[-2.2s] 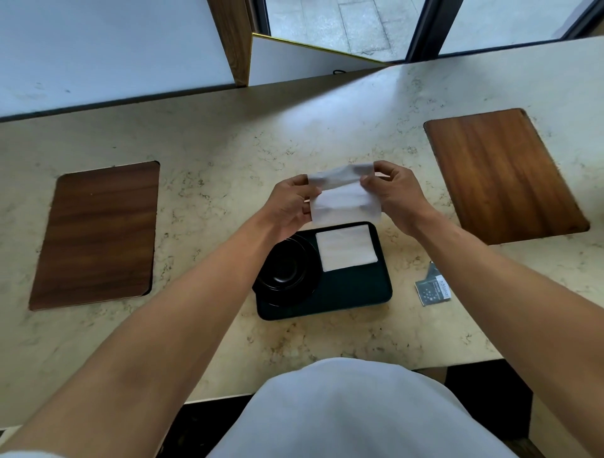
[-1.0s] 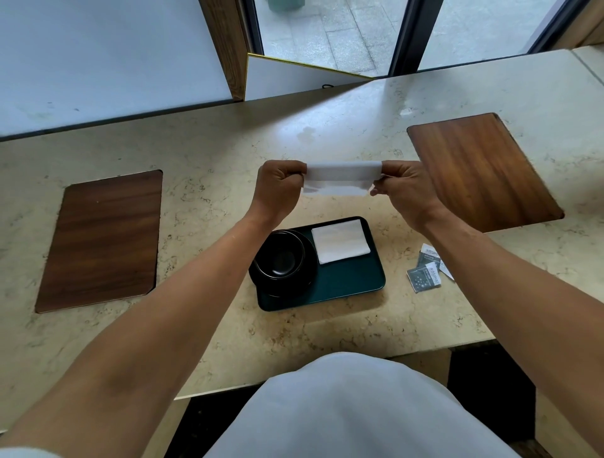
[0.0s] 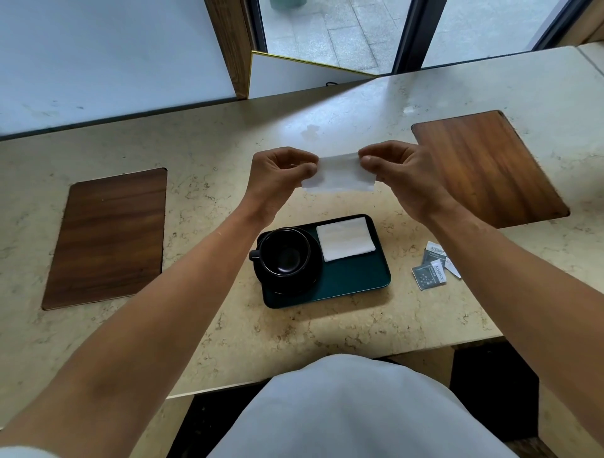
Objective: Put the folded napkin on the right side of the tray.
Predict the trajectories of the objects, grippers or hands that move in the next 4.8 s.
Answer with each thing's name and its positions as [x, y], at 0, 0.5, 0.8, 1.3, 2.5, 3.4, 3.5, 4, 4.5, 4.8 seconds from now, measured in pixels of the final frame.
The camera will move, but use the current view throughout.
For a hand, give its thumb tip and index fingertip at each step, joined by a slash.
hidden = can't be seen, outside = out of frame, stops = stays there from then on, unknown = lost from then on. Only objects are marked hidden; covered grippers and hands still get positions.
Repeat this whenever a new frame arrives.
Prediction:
white folded napkin: [339, 174] [344, 190] [351, 215] [350, 230] [359, 220] [353, 226] [352, 229] [345, 236] stops
left hand: [313, 172]/[315, 165] [320, 190]/[316, 172] [327, 214]/[321, 208] [329, 222]/[326, 217] [347, 218]/[349, 211] [335, 216]/[336, 219] [333, 217]/[336, 220] [328, 217]/[329, 218] [328, 220]/[330, 223] [325, 223]/[326, 226]
right hand: [365, 161]/[360, 154] [361, 186]/[358, 183] [364, 204]/[362, 205] [363, 220]/[364, 223] [361, 211]/[359, 208] [358, 220]/[356, 219] [360, 221]/[356, 221] [359, 227]/[361, 231] [360, 228]/[364, 231] [362, 229]/[364, 236]

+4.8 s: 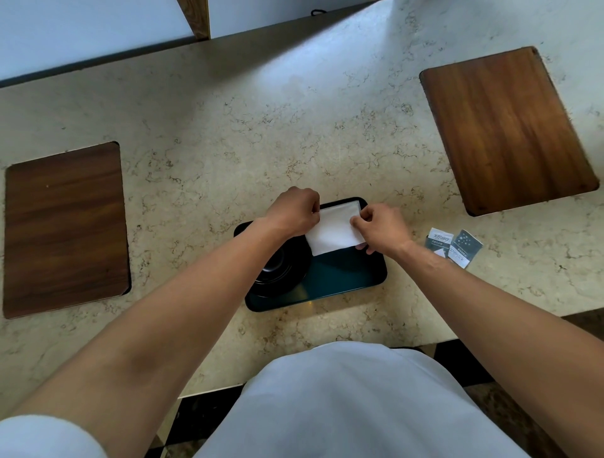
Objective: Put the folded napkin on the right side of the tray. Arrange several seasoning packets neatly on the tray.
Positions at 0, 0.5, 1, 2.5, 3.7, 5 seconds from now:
gray and white seasoning packet: hidden hidden hidden [440, 272] [437, 287] [400, 286]
left hand: [312, 211]/[313, 214] [310, 209]/[311, 213] [312, 208]/[309, 209] [418, 264]/[411, 254] [419, 289]/[425, 283] [386, 285]/[392, 274]
right hand: [355, 217]/[358, 224] [358, 213]/[366, 219] [355, 215]/[370, 223] [437, 270]/[455, 265] [431, 274]/[434, 269] [439, 240]/[447, 237]

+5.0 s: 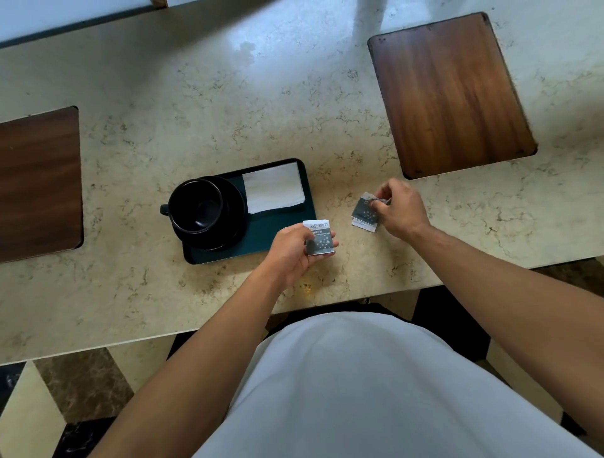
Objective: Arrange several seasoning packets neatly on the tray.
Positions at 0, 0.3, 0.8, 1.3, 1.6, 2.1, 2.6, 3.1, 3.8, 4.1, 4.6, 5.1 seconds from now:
gray and white seasoning packet: [368, 207] [350, 209] [331, 236] [326, 238] [327, 237] hidden hidden hidden hidden hidden hidden hidden
gray and white seasoning packet: [400, 207] [400, 207] [400, 207] [399, 220] [370, 213] [330, 235] [320, 238] [318, 236] hidden hidden hidden hidden
gray and white seasoning packet: [363, 220] [363, 220] [363, 220] [363, 220] [363, 220] [363, 220] [364, 216] [358, 211] [271, 250] [227, 258] [194, 257] [211, 224]
left hand: [312, 240]/[319, 230] [314, 238]/[320, 231] [328, 237]/[339, 231] [323, 237]/[331, 231] [323, 239]/[333, 230] [327, 236]/[336, 228] [316, 239]/[326, 232] [313, 236]/[322, 230] [294, 243]/[299, 234] [273, 243]/[282, 234] [265, 239]/[274, 237] [263, 229]/[273, 225]
right hand: [373, 201]/[379, 198] [353, 206]/[354, 204] [347, 207]/[352, 210] [398, 223]/[397, 208] [375, 211]/[381, 213] [333, 232]/[348, 240] [375, 224]/[353, 207] [363, 205]/[367, 205] [298, 232]/[310, 238] [282, 229]/[291, 231] [277, 233]/[283, 231] [280, 223]/[286, 221]

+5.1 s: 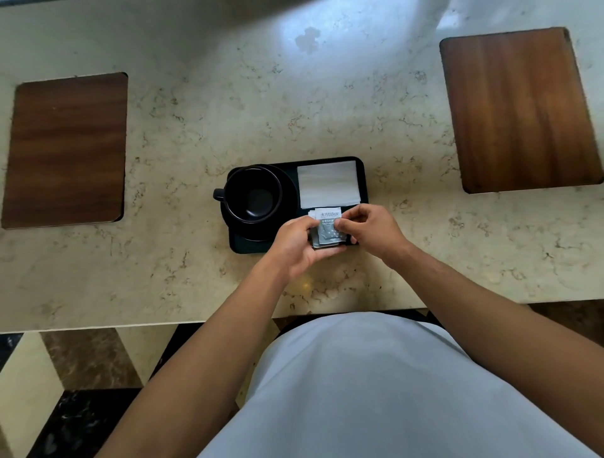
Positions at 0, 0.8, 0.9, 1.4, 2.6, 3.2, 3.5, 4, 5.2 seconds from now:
gray and white seasoning packet: [329, 226] [349, 221] [351, 220] [354, 220] [349, 221] [346, 225] [351, 224] stops
left hand: [319, 227]/[327, 224] [332, 226]/[335, 219] [333, 225]/[335, 219] [328, 222]/[332, 219] [322, 234]/[310, 221] [328, 237]/[327, 226] [335, 234]/[333, 225] [335, 238]/[332, 227] [312, 269]/[301, 238]
right hand: [335, 222]/[341, 221] [346, 219]/[350, 223] [347, 219]/[351, 223] [351, 219]/[355, 225] [350, 216]/[364, 212] [342, 228]/[342, 210] [347, 227]/[348, 209] [348, 228]/[348, 210] [336, 270]/[349, 223]

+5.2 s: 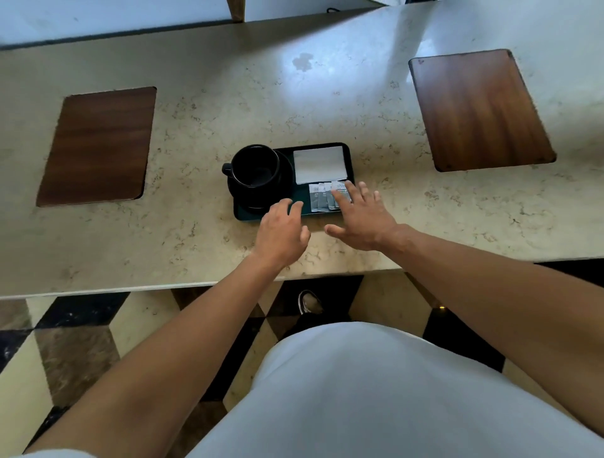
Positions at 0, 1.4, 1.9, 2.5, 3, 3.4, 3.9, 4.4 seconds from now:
left hand: [305, 228]/[295, 203] [235, 204]/[227, 193] [233, 190]/[224, 182] [231, 188]/[228, 185] [233, 189]/[229, 183] [226, 180]/[227, 176] [235, 181]/[237, 168] [232, 167]/[235, 155]
right hand: [326, 225]/[336, 188] [293, 194]/[299, 177] [288, 176]/[296, 166] [293, 169]/[293, 158] [291, 164]/[291, 153] [274, 141]/[267, 143] [276, 139]/[266, 149] [285, 156]/[279, 164]

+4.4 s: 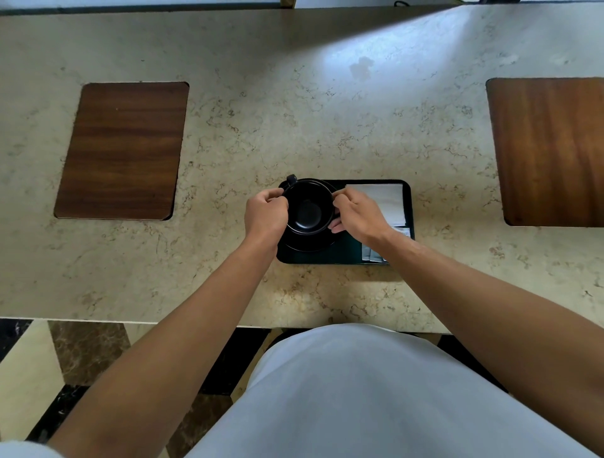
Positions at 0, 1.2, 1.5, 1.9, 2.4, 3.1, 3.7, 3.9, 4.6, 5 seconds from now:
gray and white seasoning packet: [402, 233] [402, 233] [402, 233] [402, 233] [402, 233] [402, 233] [402, 233] [402, 233] [398, 244] [394, 245]
left hand: [281, 207]/[284, 190] [278, 209]/[287, 192] [278, 209]/[285, 193] [292, 185]/[293, 172] [354, 189]/[358, 180] [354, 214]/[356, 193] [359, 212]/[360, 190] [368, 197]/[365, 188] [377, 251]/[375, 246] [366, 260]/[371, 251]
right hand: [340, 198]/[331, 202] [338, 209]/[332, 192] [338, 209]/[333, 192] [365, 205]/[363, 195] [408, 209]/[400, 194] [397, 210]/[395, 186] [399, 209]/[400, 185] [406, 210]/[408, 190] [395, 247]/[395, 230] [390, 250]/[390, 232]

